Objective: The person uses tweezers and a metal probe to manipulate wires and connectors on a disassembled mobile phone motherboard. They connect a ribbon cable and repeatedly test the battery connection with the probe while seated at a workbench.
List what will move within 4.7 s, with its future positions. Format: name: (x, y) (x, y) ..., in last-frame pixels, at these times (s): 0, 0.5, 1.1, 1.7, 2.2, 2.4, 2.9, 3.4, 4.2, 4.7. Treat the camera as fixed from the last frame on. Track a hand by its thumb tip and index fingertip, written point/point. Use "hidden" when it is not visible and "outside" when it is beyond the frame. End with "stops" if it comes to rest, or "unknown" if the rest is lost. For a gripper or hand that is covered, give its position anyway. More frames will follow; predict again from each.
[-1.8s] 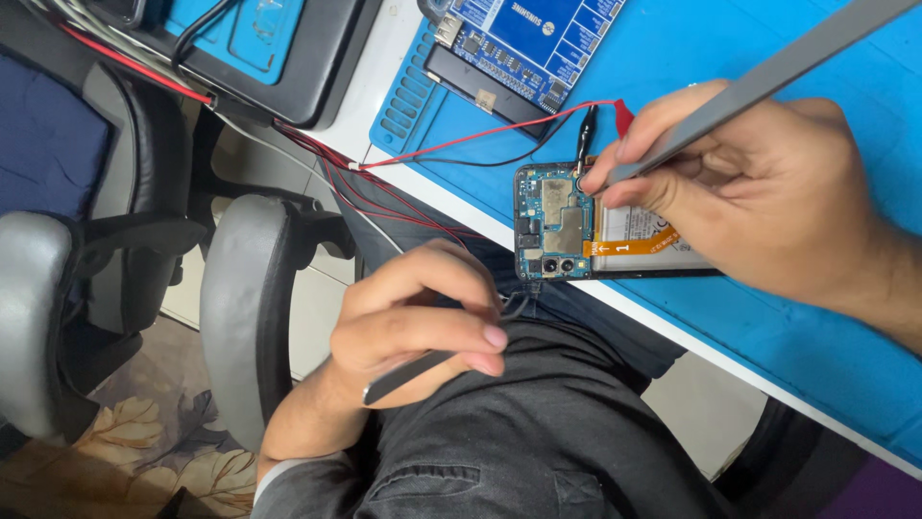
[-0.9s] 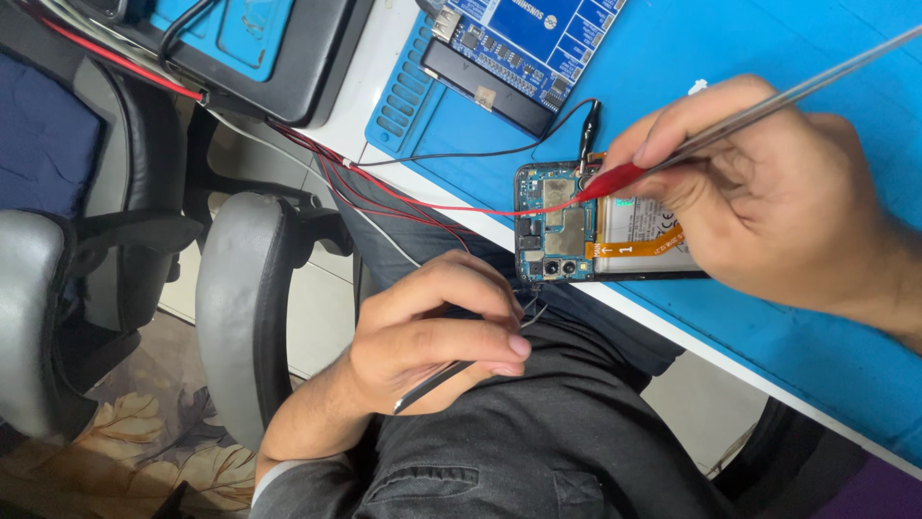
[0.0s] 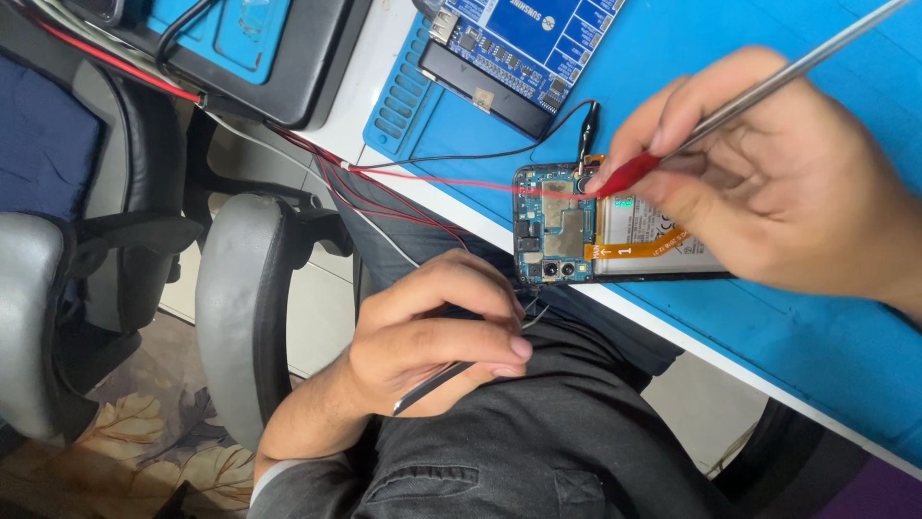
long straight metal tweezers: (764, 89) (701, 85) (701, 69) (699, 65) (712, 81) (714, 79) (735, 64) (750, 66) (776, 144) (784, 148)
curved-tip metal tweezers: (458, 366) (459, 364) (563, 217) (550, 163) (561, 155) (545, 152) (564, 160) (414, 200) (379, 349) (397, 353)
red alligator clip lead: (627, 174) (625, 130) (606, 178) (602, 152) (599, 169) (592, 167) (608, 169) (614, 149) (614, 189) (608, 191)
left hand: (525, 367)/(520, 342) (520, 362)/(515, 340) (578, 241)/(567, 166) (581, 176)/(581, 138) (593, 185)/(592, 152) (585, 185)/(582, 153) (599, 187)/(594, 156) (468, 202)/(476, 160) (462, 340)/(449, 319) (476, 342)/(467, 323)
right hand: (652, 190)/(667, 141) (655, 154)/(669, 88) (644, 186)/(625, 71) (643, 204)/(621, 94) (654, 217)/(626, 145) (663, 217)/(628, 142) (658, 195)/(625, 113) (664, 162)/(662, 122) (647, 169)/(673, 149) (641, 174)/(666, 155)

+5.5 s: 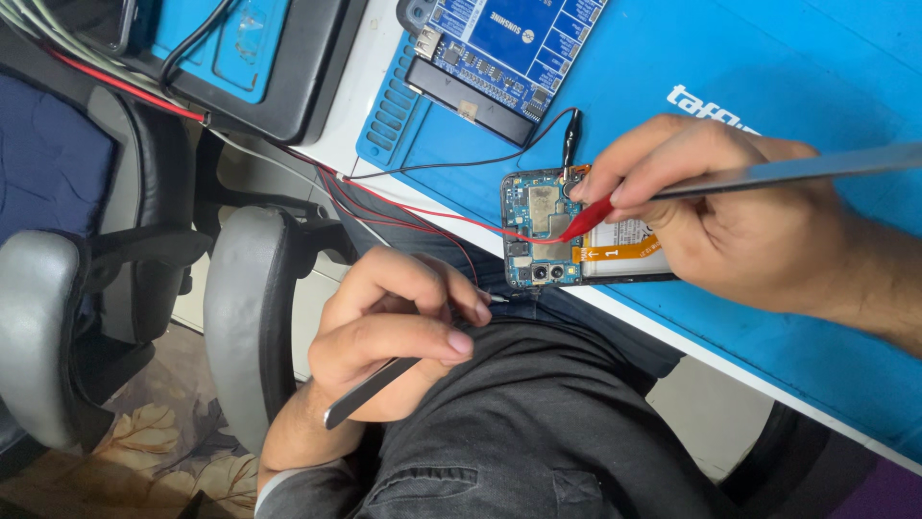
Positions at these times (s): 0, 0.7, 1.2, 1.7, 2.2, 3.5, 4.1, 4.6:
long straight metal tweezers: (771, 173) (762, 166) (759, 163) (764, 159) (768, 159) (803, 146) (801, 144) (792, 142)
curved-tip metal tweezers: (395, 369) (428, 373) (543, 390) (552, 385) (566, 380) (579, 382) stops
left hand: (473, 357)/(460, 340) (519, 346)/(513, 340) (571, 346)/(595, 369) (573, 327)/(603, 379) (586, 319)/(618, 366) (607, 323)/(635, 366) stops
right hand: (627, 185)/(633, 184) (628, 183)/(633, 183) (615, 190)/(634, 176) (614, 193)/(641, 172) stops

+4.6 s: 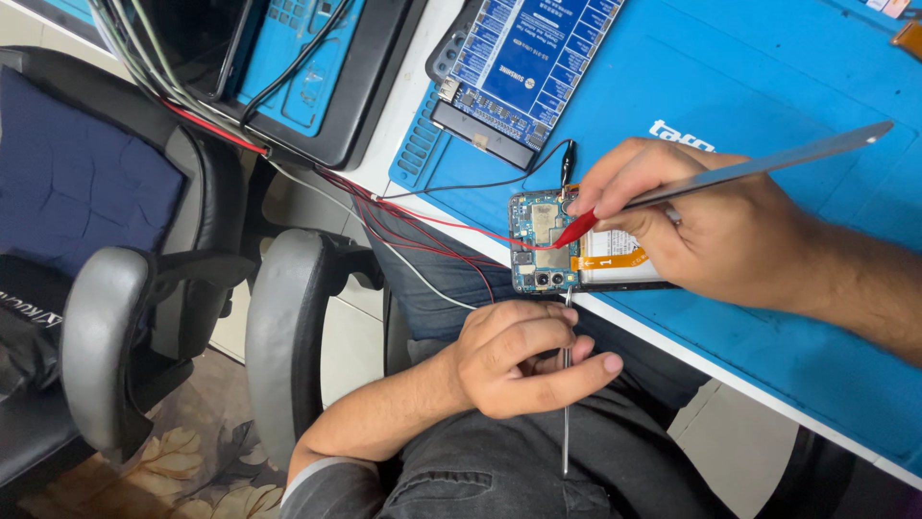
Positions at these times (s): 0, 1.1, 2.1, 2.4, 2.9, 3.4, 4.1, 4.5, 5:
disassembled mobile phone: (612, 249) (612, 249) (612, 249) (610, 244) (623, 234) (643, 221) (666, 197) (679, 195) (677, 200)
long straight metal tweezers: (735, 172) (712, 159) (715, 148) (714, 147) (707, 75) (663, 61) (624, 73) (626, 70) (645, 46)
curved-tip metal tweezers: (566, 375) (290, 70) (352, 50) stops
red alligator clip lead: (576, 229) (576, 219) (572, 214) (574, 215) (580, 180) (583, 138) (577, 97) (575, 87) (579, 98)
left hand: (593, 332)/(616, 363) (340, 124)/(271, 48) (544, 309)/(506, 238) (541, 294)/(512, 206) (557, 293)/(523, 212) (578, 281)/(558, 197) (587, 236)/(562, 165) (591, 226)/(569, 160) (572, 219)/(575, 162)
right hand: (598, 219)/(615, 200) (609, 205)/(612, 194) (605, 202)/(613, 187) (602, 204)/(610, 187) (610, 181)/(611, 158) (615, 144)/(608, 116) (604, 115)/(590, 103) (598, 102)/(587, 100) (608, 115)/(595, 83)

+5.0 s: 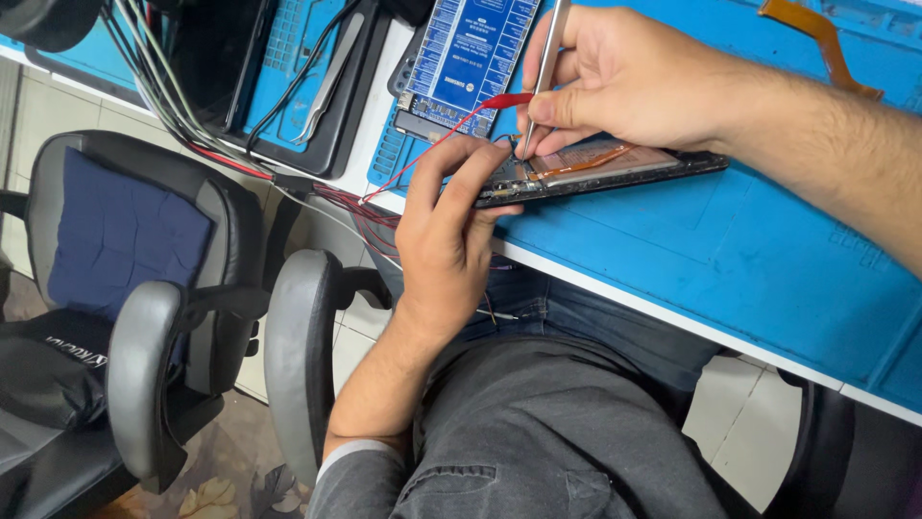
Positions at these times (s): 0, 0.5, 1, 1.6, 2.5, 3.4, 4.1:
disassembled mobile phone: (594, 167) (586, 175) (592, 159) (595, 158) (602, 152) (608, 143) (611, 142)
long straight metal tweezers: (550, 50) (548, 59) (539, 69) (536, 71) (539, 70) (542, 82) (537, 74)
red alligator clip lead: (507, 101) (507, 106) (502, 93) (498, 89) (505, 79) (522, 53) hidden
left hand: (514, 200)/(499, 146) (497, 201)/(496, 156) (503, 181)/(492, 147) (504, 177)/(492, 141) (507, 164)/(496, 133) (526, 135)/(507, 109) (529, 130)/(515, 102)
right hand: (532, 110)/(519, 87) (531, 112)/(522, 95) (523, 96)/(516, 100) (522, 90)/(513, 97) (532, 83)/(521, 93) (551, 65)/(536, 81) (548, 67)/(543, 84)

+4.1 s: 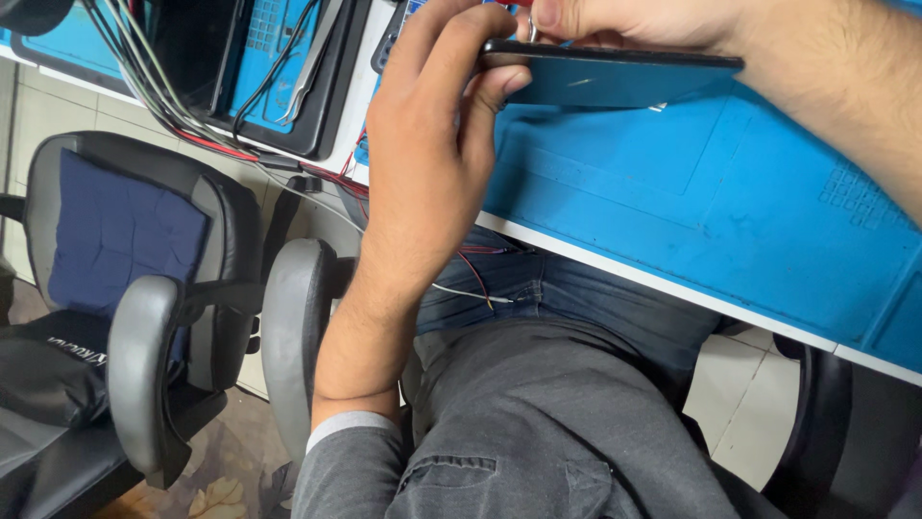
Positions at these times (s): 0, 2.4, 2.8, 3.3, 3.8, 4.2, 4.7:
disassembled mobile phone: (608, 76) hidden (567, 105) (595, 79) (588, 118) (560, 138) (551, 153)
long straight metal tweezers: (532, 26) hidden outside outside outside outside outside
red alligator clip lead: hidden hidden outside (505, 23) (501, 74) (498, 98) (505, 118)
right hand: (543, 17)/(538, 38) (519, 10)/(523, 5) (523, 0)/outside (535, 29)/(523, 5) (533, 70)/(522, 53) (535, 86)/(522, 75) (539, 101)/(528, 79)

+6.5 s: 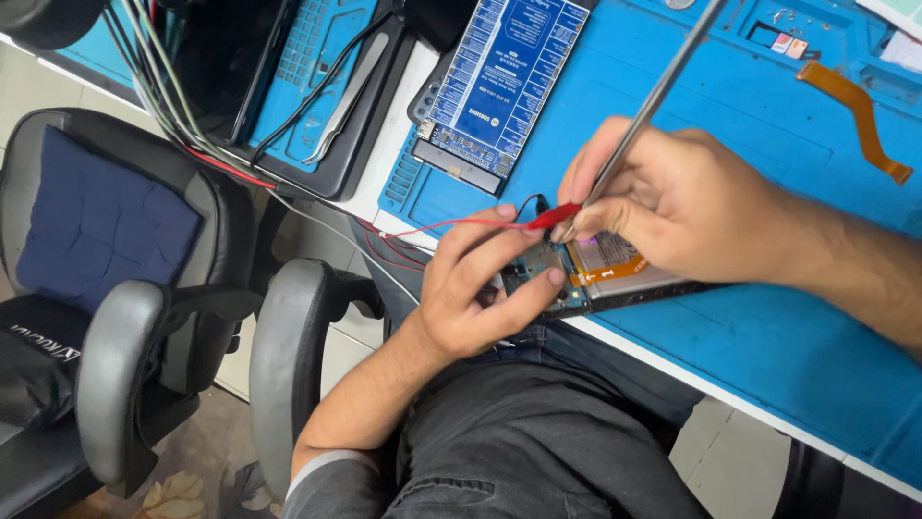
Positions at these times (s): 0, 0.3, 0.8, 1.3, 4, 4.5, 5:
disassembled mobile phone: (608, 268) (631, 248) (652, 239) (637, 254) hidden hidden hidden
long straight metal tweezers: (648, 108) (630, 102) (618, 88) (604, 83) hidden hidden hidden
red alligator clip lead: (555, 216) (563, 174) (565, 124) (557, 107) hidden hidden hidden
left hand: (553, 272)/(559, 271) (549, 255)/(566, 235) (545, 228)/(564, 199) (548, 241)/(543, 204) unknown
right hand: (591, 214)/(583, 197) (598, 177)/(585, 155) (593, 137)/(592, 110) (583, 126)/(586, 101) unknown

